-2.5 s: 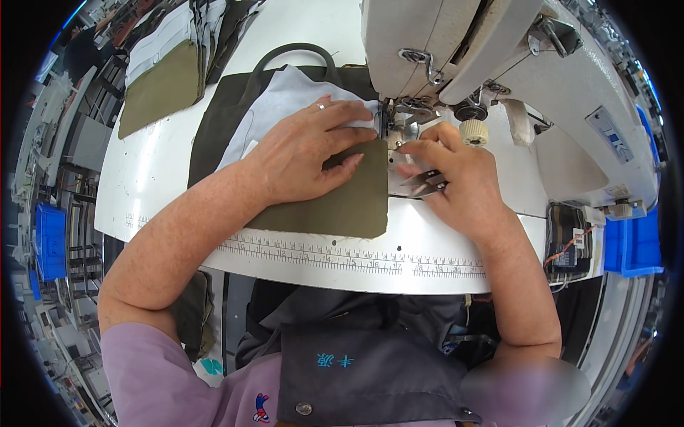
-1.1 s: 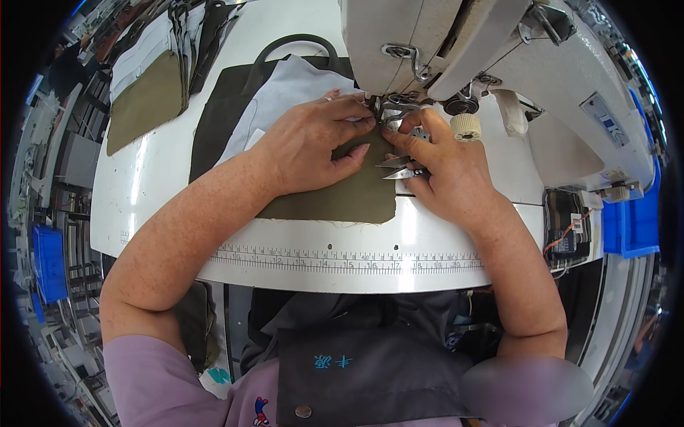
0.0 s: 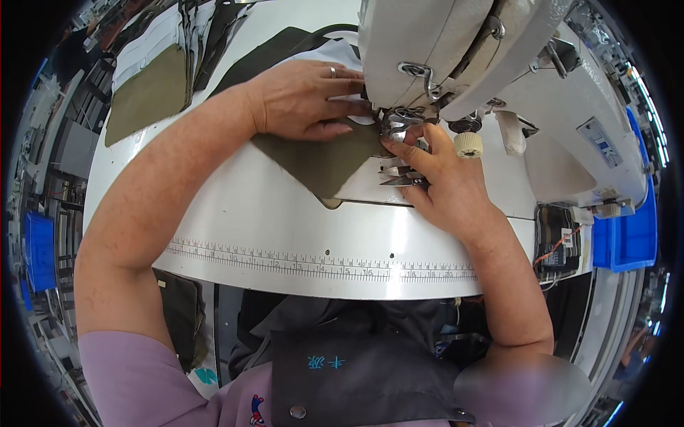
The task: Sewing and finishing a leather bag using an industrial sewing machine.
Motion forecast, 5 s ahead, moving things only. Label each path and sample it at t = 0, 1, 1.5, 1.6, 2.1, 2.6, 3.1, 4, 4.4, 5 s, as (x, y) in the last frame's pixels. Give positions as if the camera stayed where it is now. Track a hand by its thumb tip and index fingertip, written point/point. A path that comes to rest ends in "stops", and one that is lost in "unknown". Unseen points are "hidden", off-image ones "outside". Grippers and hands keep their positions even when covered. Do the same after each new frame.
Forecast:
dark green bag with lining: (305, 115) (309, 84) (305, 77) (305, 77) (306, 68) (258, 150) (259, 181) (278, 165) (297, 141) (280, 172)
metal thread snips: (410, 176) (411, 178) hidden hidden hidden (455, 162) (416, 198) (391, 217) (391, 217) (401, 225)
left hand: (343, 130)/(364, 114) (343, 141)/(370, 134) (343, 133)/(370, 128) (343, 133)/(369, 127) (333, 117)/(348, 103) (316, 206)/(297, 206) (325, 282)/(354, 223) (295, 96)/(278, 79) (352, 258)/(346, 226) (357, 188)/(372, 150)
right hand: (410, 187)/(387, 144) (408, 187)/(389, 144) (460, 125)/(456, 119) (460, 125)/(456, 122) (441, 132)/(425, 140) (420, 151)/(417, 140) (403, 193)/(379, 164) (385, 210)/(361, 179) (389, 215)/(369, 182) (388, 219)/(384, 198)

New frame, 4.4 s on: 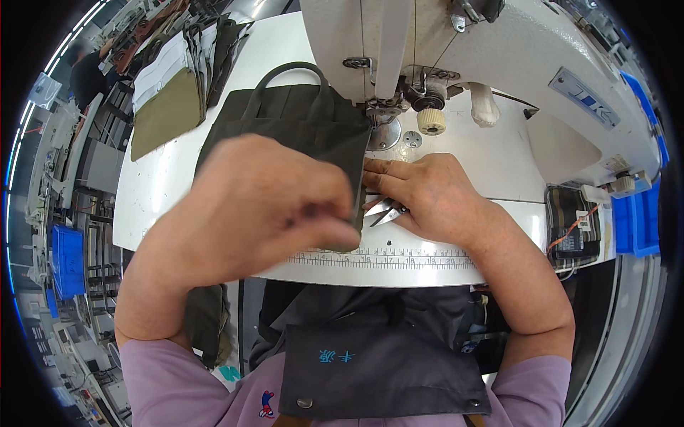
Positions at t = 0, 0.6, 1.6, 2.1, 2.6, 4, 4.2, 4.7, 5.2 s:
dark green bag with lining: (289, 144) (281, 174) (283, 170) (283, 169) (284, 168) (290, 165) (292, 163) (288, 166) (286, 166)
metal thread snips: (391, 209) (399, 216) (407, 177) (406, 174) (415, 166) (384, 157) (385, 158) (382, 156) (396, 155)
left hand: (339, 245)/(332, 215) (355, 184)/(366, 146) (362, 174)/(368, 138) (367, 182)/(368, 139) (364, 194)/(367, 142) (317, 220)/(366, 166) (314, 221)/(362, 168) (346, 236)/(363, 167) (350, 237)/(367, 165)
right hand: (389, 208)/(366, 177) (386, 211)/(380, 191) (411, 178)/(385, 141) (409, 178)/(384, 137) (411, 172)/(398, 140) (403, 162)/(404, 156) (403, 163)/(403, 158) (401, 162)/(405, 157) (399, 164)/(401, 148)

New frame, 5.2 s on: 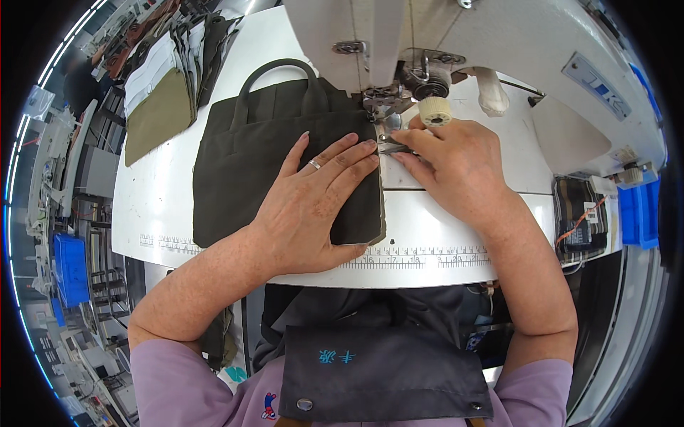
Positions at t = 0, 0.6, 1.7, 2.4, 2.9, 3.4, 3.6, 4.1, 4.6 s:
dark green bag with lining: (285, 162) (278, 151) (284, 145) (282, 139) (279, 134) (279, 112) (279, 100) (276, 90) (275, 98)
metal thread snips: (400, 147) (404, 166) (426, 222) (407, 221) (411, 224) (404, 185) (403, 169) (410, 171) (414, 157)
left hand: (354, 234)/(370, 158) (348, 221)/(370, 144) (355, 213)/(366, 202) (350, 201)/(356, 190) (343, 215)/(364, 200) (339, 181)/(368, 171) (336, 156)/(367, 144) (345, 133)/(363, 125) (339, 137)/(335, 100)
right hand: (403, 157)/(405, 140) (409, 172)/(385, 138) (414, 227)/(399, 208) (395, 200)/(387, 191) (395, 207)/(391, 201) (404, 183)/(384, 163) (408, 173)/(384, 136) (415, 173)/(388, 132) (418, 158)/(393, 130)

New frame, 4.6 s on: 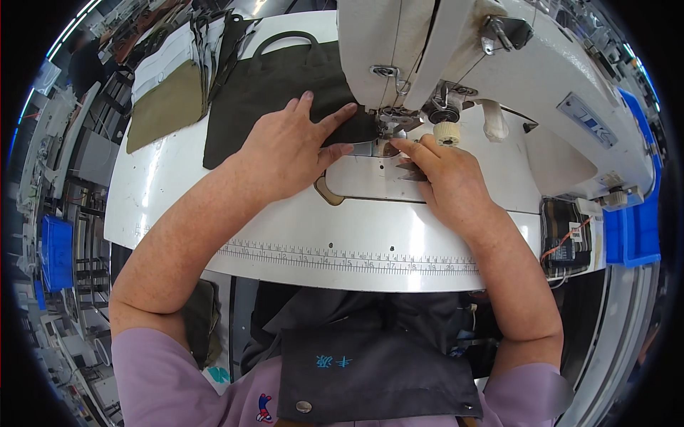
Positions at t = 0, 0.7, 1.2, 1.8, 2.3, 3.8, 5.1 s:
dark green bag with lining: (289, 102) (267, 184) (271, 196) (274, 197) (285, 205) (287, 220) (294, 207)
metal thread snips: (417, 172) (408, 178) (409, 181) (412, 180) (409, 179) (485, 148) (485, 148)
left hand: (346, 147)/(344, 111) (349, 186)/(366, 136) (360, 206)/(372, 144) (372, 200)/(369, 139) (368, 193)/(371, 138) (337, 288)/(353, 255) (307, 272)/(344, 248)
right hand: (418, 173)/(397, 145) (415, 183)/(386, 141) (409, 183)/(389, 144) (403, 179)/(391, 144) (405, 178)/(390, 145) (403, 284)/(417, 267) (341, 288)/(349, 317)

